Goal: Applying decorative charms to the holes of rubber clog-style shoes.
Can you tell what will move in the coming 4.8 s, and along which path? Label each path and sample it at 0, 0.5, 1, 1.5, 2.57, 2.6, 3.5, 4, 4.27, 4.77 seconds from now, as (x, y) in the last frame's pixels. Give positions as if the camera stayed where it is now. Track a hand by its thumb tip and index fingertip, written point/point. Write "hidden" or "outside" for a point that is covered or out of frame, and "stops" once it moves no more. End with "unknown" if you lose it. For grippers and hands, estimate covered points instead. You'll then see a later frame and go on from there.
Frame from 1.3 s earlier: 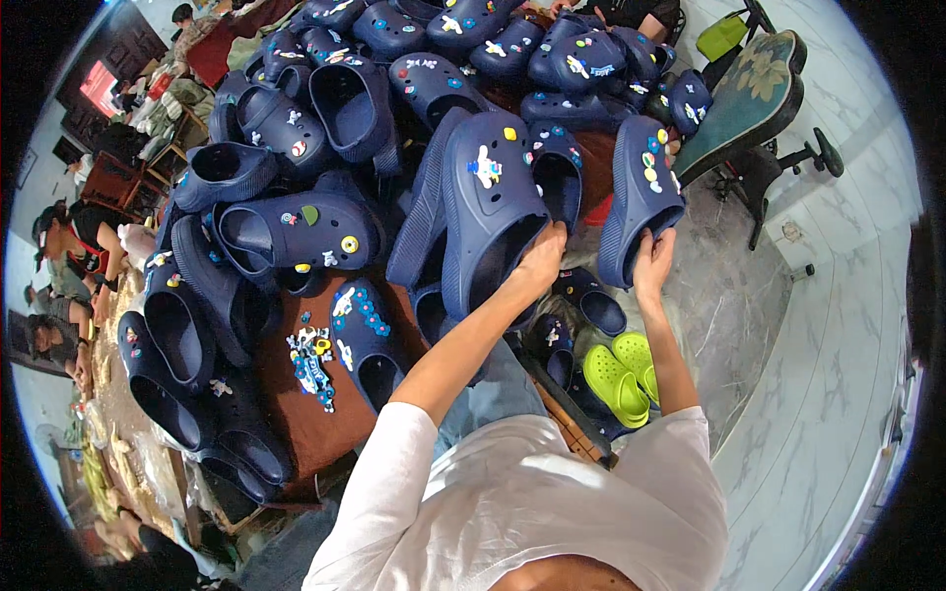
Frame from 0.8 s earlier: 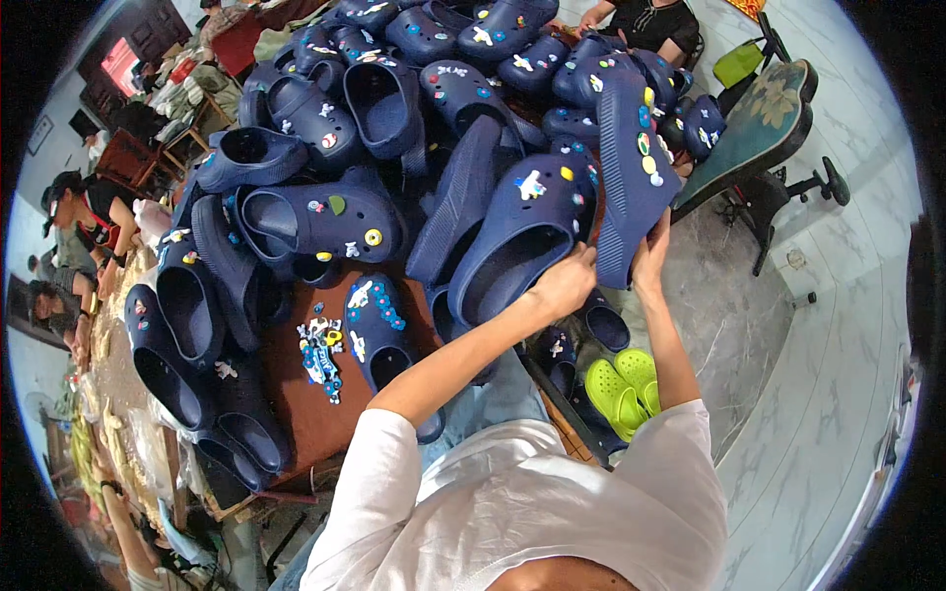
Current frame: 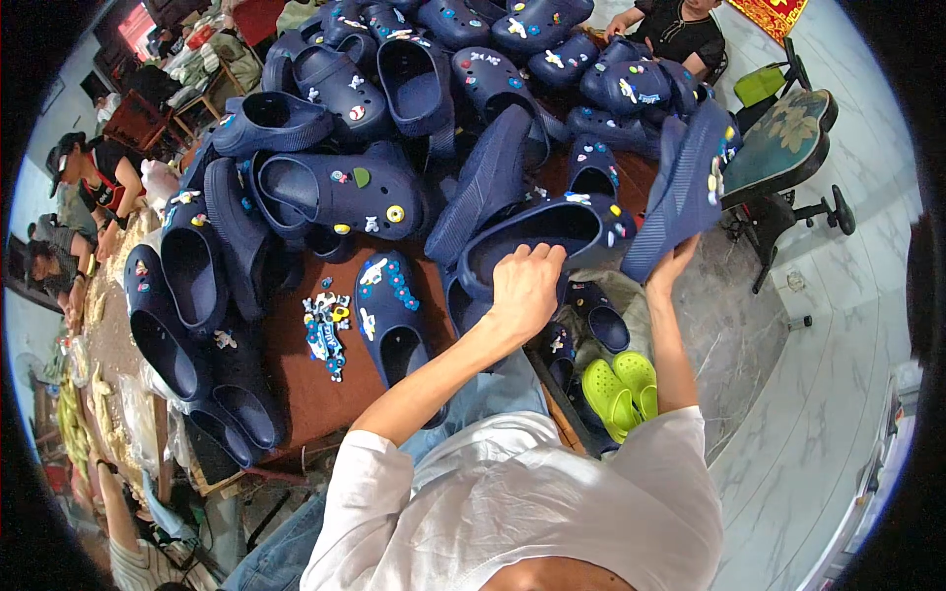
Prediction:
navy clog with multicolored charms: (683, 192) (684, 221) (615, 224) (531, 162) (422, 276) (422, 285) (318, 406) (344, 388) (332, 389) (283, 422)
navy clog with white and yellow charms: (544, 242) (574, 176) (579, 137) hidden hidden hidden hidden hidden hidden hidden
plain navy clog: (670, 151) (678, 156) (689, 163) (614, 115) (566, 117) (566, 112) (520, 175) stops
navy clog with blue flower charms: (395, 328) (395, 328) (395, 328) (395, 328) (395, 328) (395, 328) (412, 334) (429, 329) (408, 333) (335, 364)
left hand: (550, 274)/(556, 255) (585, 182)/(581, 152) (573, 192)/(568, 176) (577, 273)/(524, 210) (421, 344)/(390, 315) (424, 347)/(394, 316) (344, 457)/(325, 423) (362, 446)/(341, 404) (355, 445)/(336, 404) (329, 489)/(317, 443)
right hand: (666, 226)/(687, 213) (669, 270)/(700, 257) (645, 273)/(665, 255) (587, 221)/(603, 211) (609, 158)/(608, 143) (612, 146)/(607, 134) (411, 340)/(379, 320) (425, 317)/(394, 311) (402, 326)/(374, 323) (316, 372)/(289, 369)

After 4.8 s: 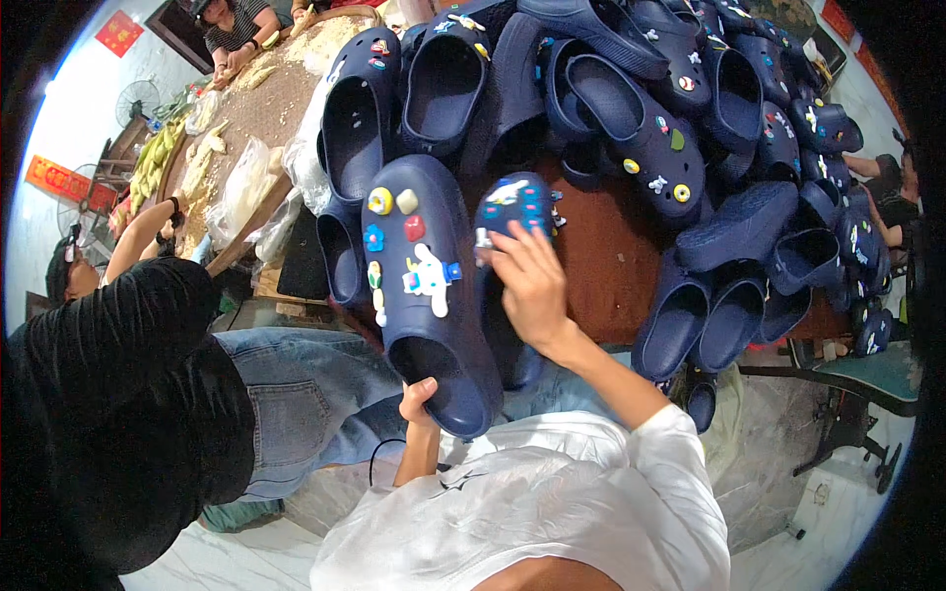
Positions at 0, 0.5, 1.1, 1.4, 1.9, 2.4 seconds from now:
navy clog with multicolored charms: (429, 293) (471, 297) (595, 297) (584, 280) (574, 289) (574, 286)
navy clog with blue flower charms: (514, 273) (491, 275) (465, 277) stops
left hand: (430, 387)/(444, 334) (462, 378)/(461, 328) (582, 338)/(563, 304) (565, 314)/(543, 279) (531, 242)/(514, 205) (613, 256)/(616, 237)
right hand: (510, 271)/(487, 250) (488, 281)/(489, 236) (629, 256)/(626, 244) (593, 256)/(594, 238) (595, 246)/(593, 227) (609, 251)/(617, 236)

